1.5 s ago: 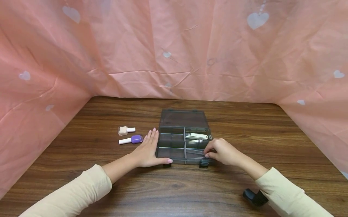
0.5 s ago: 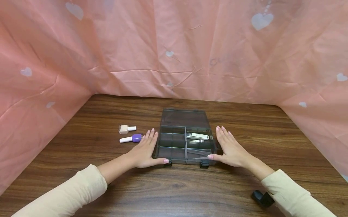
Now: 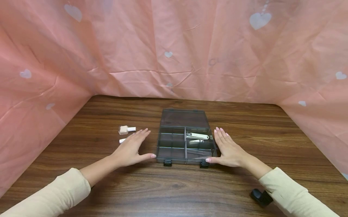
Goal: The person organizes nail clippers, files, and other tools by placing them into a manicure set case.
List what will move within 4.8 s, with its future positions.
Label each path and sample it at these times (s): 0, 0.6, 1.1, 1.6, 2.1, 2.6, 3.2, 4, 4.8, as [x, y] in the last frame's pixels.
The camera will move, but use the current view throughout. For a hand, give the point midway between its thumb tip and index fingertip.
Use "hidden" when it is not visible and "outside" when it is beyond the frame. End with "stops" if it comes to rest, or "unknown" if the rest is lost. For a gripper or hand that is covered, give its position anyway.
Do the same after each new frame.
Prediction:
purple nail polish bottle with white cap: [122, 141] [122, 141] [122, 141] [133, 139] [133, 139] [133, 139] [136, 136] [136, 137] [139, 134]
left hand: [156, 143] [135, 137] [129, 136] [130, 139] [129, 140] [128, 142] [128, 137] [130, 138] [132, 134]

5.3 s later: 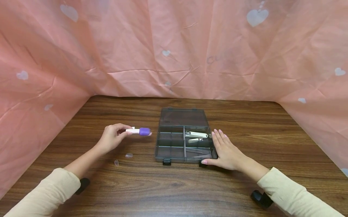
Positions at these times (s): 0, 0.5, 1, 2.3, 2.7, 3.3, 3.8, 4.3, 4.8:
purple nail polish bottle with white cap: [139, 131] [151, 132] [160, 132] [171, 133] stops
left hand: [134, 132] [146, 132] [155, 131] [168, 131] [168, 132] [168, 130] [162, 130] [154, 129] [145, 130]

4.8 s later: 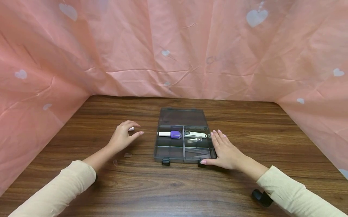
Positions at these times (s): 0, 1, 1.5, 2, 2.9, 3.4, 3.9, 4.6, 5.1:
beige nail polish bottle with white cap: [131, 129] [131, 129] [125, 129] [125, 129] [124, 132] [126, 131] [131, 132] [141, 133] [149, 133]
left hand: [144, 130] [128, 129] [124, 130] [123, 130] [122, 132] [124, 132] [129, 133] [139, 134] [147, 133]

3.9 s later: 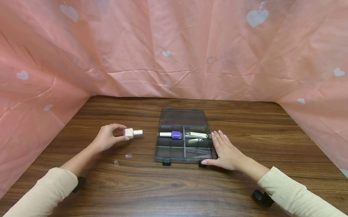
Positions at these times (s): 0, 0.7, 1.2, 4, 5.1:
beige nail polish bottle with white cap: [132, 133] [142, 133] [150, 133] [169, 137] [167, 139]
left hand: [130, 134] [140, 134] [148, 133] [170, 136] [160, 134]

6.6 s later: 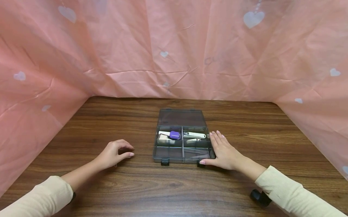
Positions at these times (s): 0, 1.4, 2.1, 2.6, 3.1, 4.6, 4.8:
clear artificial nail tip: hidden [127, 156] [128, 155] [132, 151] [142, 148] [166, 145] [170, 146]
left hand: [137, 152] [131, 157] [132, 156] [135, 152] [144, 150] [168, 146] [172, 146]

